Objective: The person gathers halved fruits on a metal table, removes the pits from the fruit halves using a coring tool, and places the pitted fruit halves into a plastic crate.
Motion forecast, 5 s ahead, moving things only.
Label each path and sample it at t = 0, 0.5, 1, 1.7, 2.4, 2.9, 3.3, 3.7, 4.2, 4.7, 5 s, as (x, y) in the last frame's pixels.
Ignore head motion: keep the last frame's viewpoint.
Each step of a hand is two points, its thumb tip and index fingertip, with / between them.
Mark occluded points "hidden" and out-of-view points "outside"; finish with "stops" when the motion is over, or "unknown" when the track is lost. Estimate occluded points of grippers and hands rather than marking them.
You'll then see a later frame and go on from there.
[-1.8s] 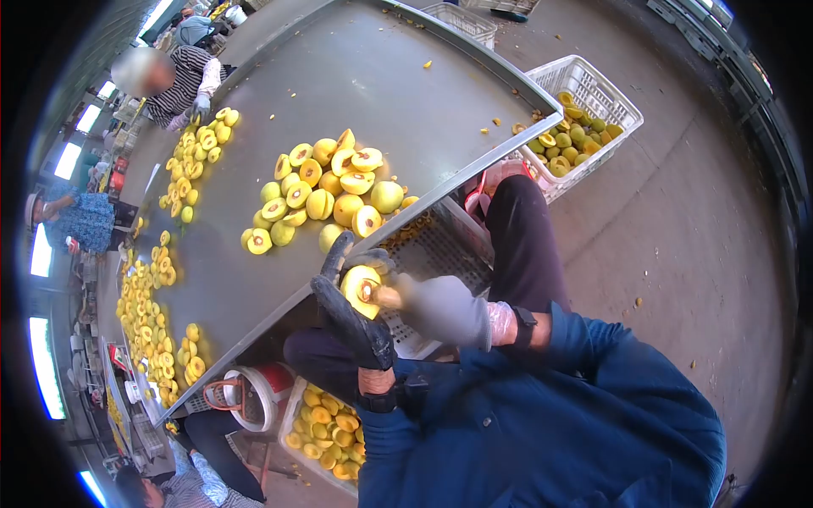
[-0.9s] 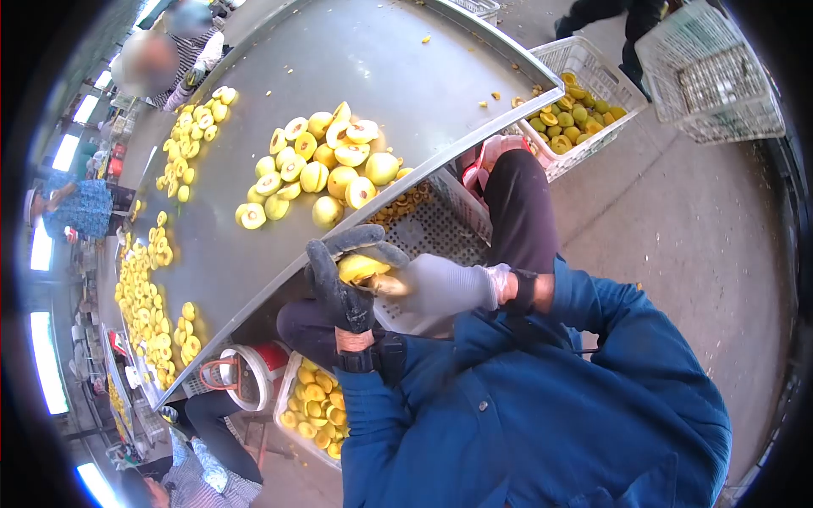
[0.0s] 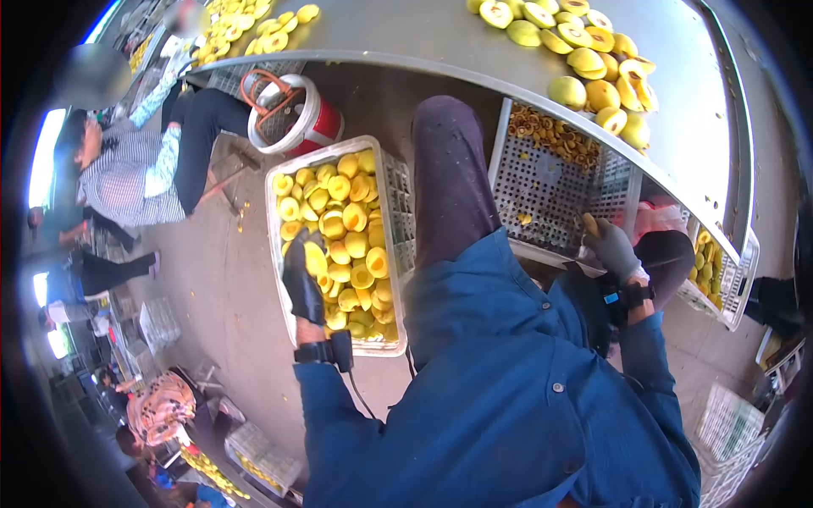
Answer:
wooden-handled coring tool: (591, 226) (574, 232) (588, 231) (616, 241) (629, 167) (604, 170) (639, 179) (628, 190) (625, 196) (629, 193) (636, 199)
yellow peach half: (567, 93) (567, 93) (567, 93) (594, 81) (625, 142) (645, 153) (672, 158) (649, 167) (651, 175) (651, 172) (645, 168)
left hand: (299, 245)/(306, 231) (378, 326)/(360, 308) (456, 105)/(447, 79) (599, 69)/(597, 71) (614, 134)/(614, 114) (644, 116)/(646, 119) (671, 129)/(670, 115) (651, 145)/(655, 139) (653, 127)/(665, 149) (656, 136)/(657, 143) (643, 119)/(658, 138)
right hand: (586, 237)/(595, 235) (571, 255)/(573, 239) (585, 242)/(594, 238) (606, 252)/(612, 242) (622, 198)/(634, 173) (600, 195)/(610, 170) (619, 200)/(632, 192) (626, 216)/(638, 218) (623, 217)/(637, 219) (626, 223)/(638, 216) (631, 228)/(643, 218)

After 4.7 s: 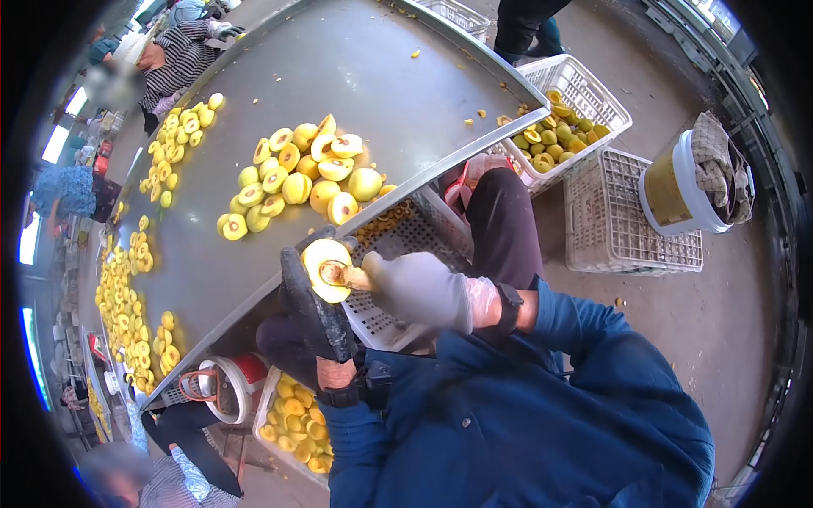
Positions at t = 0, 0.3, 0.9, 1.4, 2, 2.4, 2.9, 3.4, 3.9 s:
wooden-handled coring tool: (354, 277) (357, 277) (366, 262) (377, 271) (361, 280) (369, 290) (368, 301) (369, 286) (438, 260)
yellow peach half: (327, 269) (327, 268) (343, 261) (355, 276) (338, 265) (340, 275) (343, 284) (338, 267) (253, 426)
left hand: (293, 261)/(320, 237) (283, 259)/(320, 229) (306, 239)/(321, 216) (327, 301)/(323, 276) (305, 266)/(320, 234) (304, 254)/(343, 240) (288, 273)/(334, 249) (291, 264)/(325, 231) (222, 440)/(231, 407)
right hand: (377, 291)/(379, 276) (378, 294)/(379, 276) (392, 268)/(395, 256) (398, 277)/(402, 267) (368, 306)/(372, 293) (375, 313)/(369, 306) (379, 324)/(377, 305) (373, 295)/(379, 285) (441, 268)/(441, 258)

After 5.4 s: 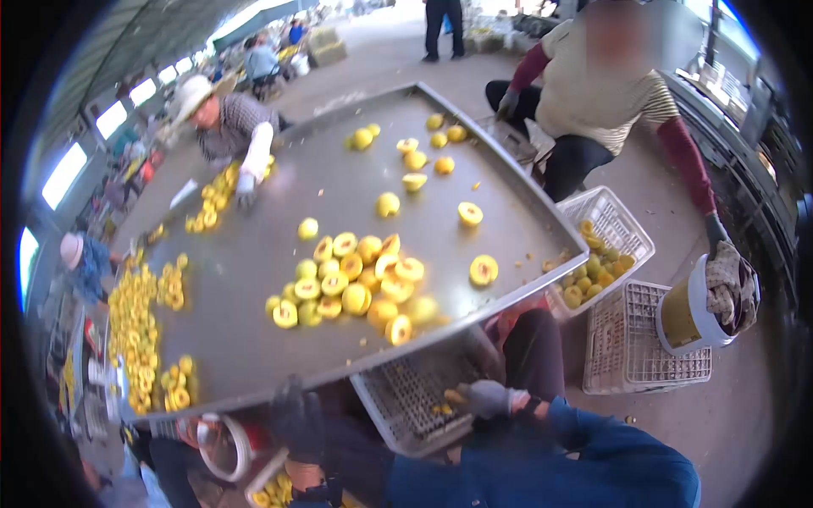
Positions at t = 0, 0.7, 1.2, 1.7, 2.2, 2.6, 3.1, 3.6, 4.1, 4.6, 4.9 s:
wooden-handled coring tool: (455, 398) (502, 268) (466, 314) (434, 374) (418, 403) (412, 404) (432, 407) (437, 386) (417, 384) (435, 387) (462, 400)
yellow peach half: (409, 269) (415, 275) (439, 343) (392, 382) (393, 395) (391, 397) (418, 394) (367, 367) (372, 374) (334, 434) outside
left hand: (318, 402)/(301, 385) (431, 283)/(418, 271) (448, 357)/(444, 321) (369, 382)/(372, 342) (349, 396)/(390, 361) (360, 418)/(409, 397) (390, 383)/(422, 369) (334, 363)/(363, 334) (351, 375)/(357, 343) (314, 452)/(304, 424) outside
right hand: (467, 409)/(450, 400) (496, 288)/(497, 277) (460, 326)/(457, 307) (423, 390)/(423, 376) (432, 408)/(437, 403) (432, 415)/(423, 404) (441, 427)/(437, 416) (449, 391)/(448, 384) (425, 395)/(434, 385) (437, 394)/(440, 389) (458, 410)/(463, 403)

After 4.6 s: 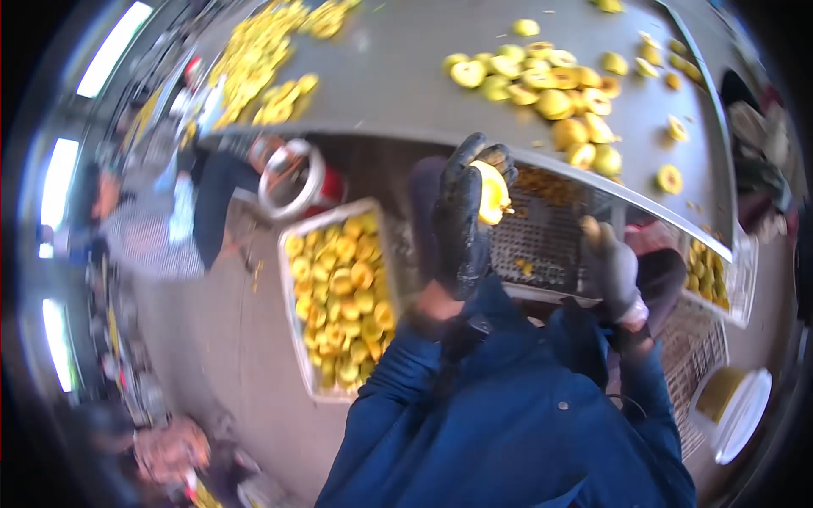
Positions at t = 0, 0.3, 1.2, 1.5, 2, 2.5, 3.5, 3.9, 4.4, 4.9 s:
wooden-handled coring tool: (591, 230) (584, 267) (554, 270) (570, 274) (589, 274) (603, 179) (573, 228) (572, 233) (574, 253) (589, 246)
yellow peach half: (489, 192) (310, 341) hidden hidden hidden hidden hidden hidden hidden hidden
yellow peach half: (522, 94) (522, 94) (522, 94) (522, 94) (527, 92) (568, 178) (567, 202) (570, 199) (586, 221) (544, 183)
left hand: (467, 191)/(472, 155) (301, 332)/(296, 321) (337, 346)/(327, 348) (359, 172)/(353, 166) (544, 103)/(527, 83) (572, 182)/(578, 152) (556, 200)/(586, 205) (563, 175)/(586, 173) (598, 171)/(611, 205) (518, 138)/(566, 141)
right hand: (587, 238)/(593, 236) (574, 273)/(580, 271) (551, 280)/(562, 275) (564, 284)/(574, 277) (582, 282)/(592, 279) (595, 176)/(578, 176) (577, 249)/(573, 215) (571, 252)/(580, 246) (565, 276)/(564, 260) (580, 273)/(572, 270)

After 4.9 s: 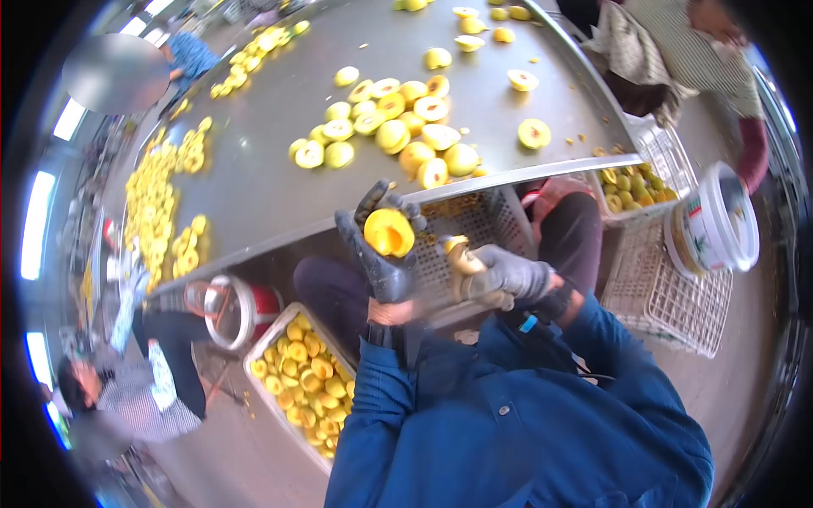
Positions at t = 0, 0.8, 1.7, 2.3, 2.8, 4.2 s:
wooden-handled coring tool: (464, 259) (482, 270) (495, 276) (503, 273) (450, 221) (447, 227)
yellow peach half: (389, 232) (299, 392) hidden hidden hidden hidden
yellow peach half: (393, 136) (393, 136) (393, 136) (373, 143) (409, 190) (432, 206)
left hand: (338, 215)/(384, 187) (300, 393)/(286, 391) (384, 153)/(363, 138) (367, 119)/(372, 130) (366, 171)/(408, 150) (397, 177)/(433, 176)
right hand: (466, 289)/(461, 287) (482, 285)/(478, 272) (493, 288)/(499, 276) (513, 292)/(504, 284) (454, 243)/(459, 217) (452, 249)/(464, 239)

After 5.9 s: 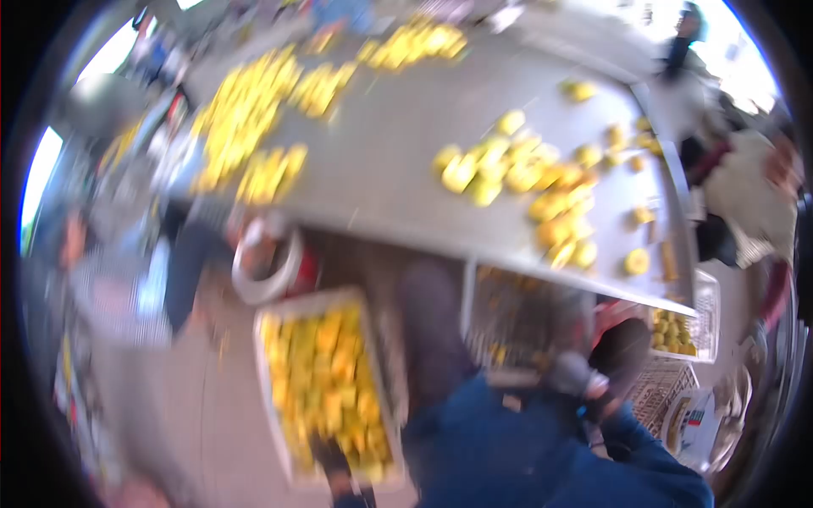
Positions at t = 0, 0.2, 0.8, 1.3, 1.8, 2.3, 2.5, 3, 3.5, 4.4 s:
wooden-handled coring tool: hidden hidden hidden (558, 349) (563, 344) (601, 304) (624, 292) (606, 309) (587, 309) (594, 330)
yellow peach half: (496, 164) (496, 164) (496, 164) (496, 164) (490, 164) (558, 242) (601, 294) (590, 286) (602, 297) (598, 303)
greenish peach half: (489, 185) (489, 185) (489, 185) (489, 185) (495, 197) (502, 213) (497, 217) stops

